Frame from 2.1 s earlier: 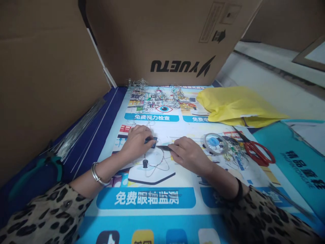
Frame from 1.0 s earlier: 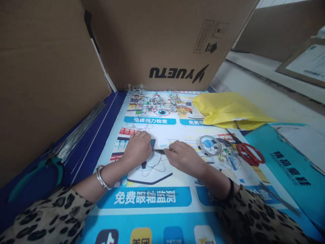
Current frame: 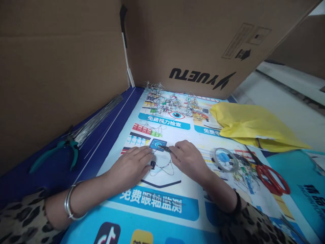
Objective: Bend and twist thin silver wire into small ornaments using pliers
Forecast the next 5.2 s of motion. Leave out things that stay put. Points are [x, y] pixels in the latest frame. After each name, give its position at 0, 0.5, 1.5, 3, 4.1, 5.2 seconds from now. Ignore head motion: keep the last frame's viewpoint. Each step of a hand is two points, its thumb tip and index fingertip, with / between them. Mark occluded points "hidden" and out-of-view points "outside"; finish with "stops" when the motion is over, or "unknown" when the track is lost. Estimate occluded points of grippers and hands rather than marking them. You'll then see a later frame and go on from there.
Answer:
yellow-handled pliers: [168, 149] [175, 148] [178, 146] [184, 146] stops
left hand: [150, 165]/[155, 158] [149, 164]/[156, 157] [147, 158]/[152, 154] [148, 147]/[153, 147] [143, 139]/[149, 137] [156, 131]/[160, 124]
right hand: [172, 153]/[170, 150] [180, 152]/[177, 150] [183, 150]/[180, 146] [176, 156]/[172, 154] [178, 152]/[173, 150] [180, 150]/[174, 146]

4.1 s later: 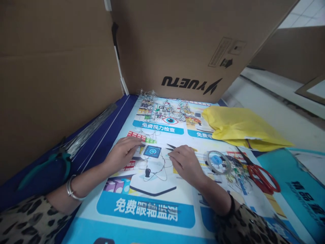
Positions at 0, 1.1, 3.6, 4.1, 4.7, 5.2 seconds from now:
left hand: [138, 147]/[144, 145] [151, 138]/[155, 130] [136, 144]/[140, 136] unknown
right hand: [172, 158]/[168, 156] [174, 156]/[169, 153] [166, 209]/[159, 213] [170, 199]/[165, 197] [176, 204]/[174, 205] [172, 205]/[172, 209]

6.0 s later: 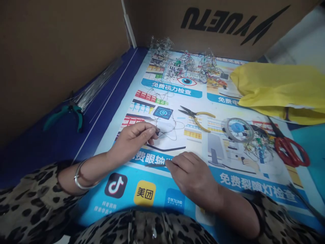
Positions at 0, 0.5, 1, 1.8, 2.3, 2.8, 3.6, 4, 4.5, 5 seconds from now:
short thin silver wire: hidden hidden hidden hidden hidden hidden [171, 157] [171, 155] [170, 157] [169, 149]
left hand: [155, 131]/[158, 133] [157, 133]/[159, 135] [158, 140]/[162, 139] [161, 147]/[164, 151] [163, 154]/[162, 159] [160, 155]/[164, 156] [152, 157]/[158, 160] [152, 158]/[159, 161] [153, 160]/[161, 163] unknown
right hand: [171, 168]/[167, 164] [172, 168]/[168, 166] [176, 162]/[170, 161] [177, 157]/[177, 160] [177, 158]/[178, 160] [178, 158]/[176, 161] [179, 163]/[182, 165] [179, 161]/[176, 157] [177, 162]/[176, 165] [181, 154]/[178, 156]

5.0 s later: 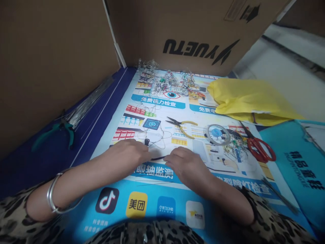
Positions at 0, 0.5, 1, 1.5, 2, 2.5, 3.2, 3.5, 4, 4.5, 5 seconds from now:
short thin silver wire: [158, 157] [169, 105] [164, 107] [164, 109] stops
right hand: [168, 161]/[166, 163] [179, 114]/[175, 115] [172, 112]/[169, 113] [169, 113]/[167, 114] [169, 113]/[166, 113] [169, 112]/[165, 112] [168, 113]/[164, 111] [168, 114]/[164, 111] [166, 113]/[164, 110] stops

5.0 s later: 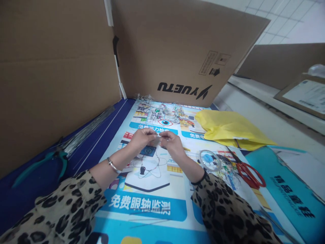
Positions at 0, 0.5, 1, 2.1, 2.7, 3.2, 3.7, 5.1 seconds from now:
short thin silver wire: [158, 136] [159, 135] [159, 135] [159, 135] [159, 134] [157, 135] [154, 142] hidden
left hand: [159, 136]/[157, 135] [160, 135]/[157, 134] [161, 136]/[157, 135] [161, 135]/[158, 134] [160, 135]/[158, 134] [157, 135]/[156, 133] [150, 143]/[150, 144] [146, 181]/[146, 177]
right hand: [160, 138]/[160, 135] [160, 138]/[160, 135] [160, 138]/[161, 135] [159, 137]/[160, 136] [159, 137]/[159, 136] [159, 139]/[159, 136] [159, 139]/[160, 136] [162, 168]/[164, 170]

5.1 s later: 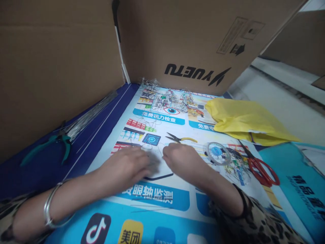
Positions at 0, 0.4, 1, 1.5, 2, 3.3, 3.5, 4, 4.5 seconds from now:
short thin silver wire: hidden hidden hidden [151, 181] [151, 180] [153, 166] [157, 158] [167, 145] [166, 145]
left hand: [149, 170]/[150, 166] [138, 191]/[140, 198] [143, 192]/[141, 196] [147, 174]/[145, 179] [146, 178]/[148, 182] [145, 174]/[146, 176] [148, 166]/[149, 168] [160, 150]/[161, 153] [156, 149]/[159, 151]
right hand: [166, 157]/[168, 160] [157, 200]/[156, 206] [160, 198]/[156, 198] [165, 203]/[162, 203] [164, 194]/[163, 197] [161, 172]/[160, 177] [166, 164]/[164, 169] [177, 149]/[173, 153] [173, 147]/[170, 151]

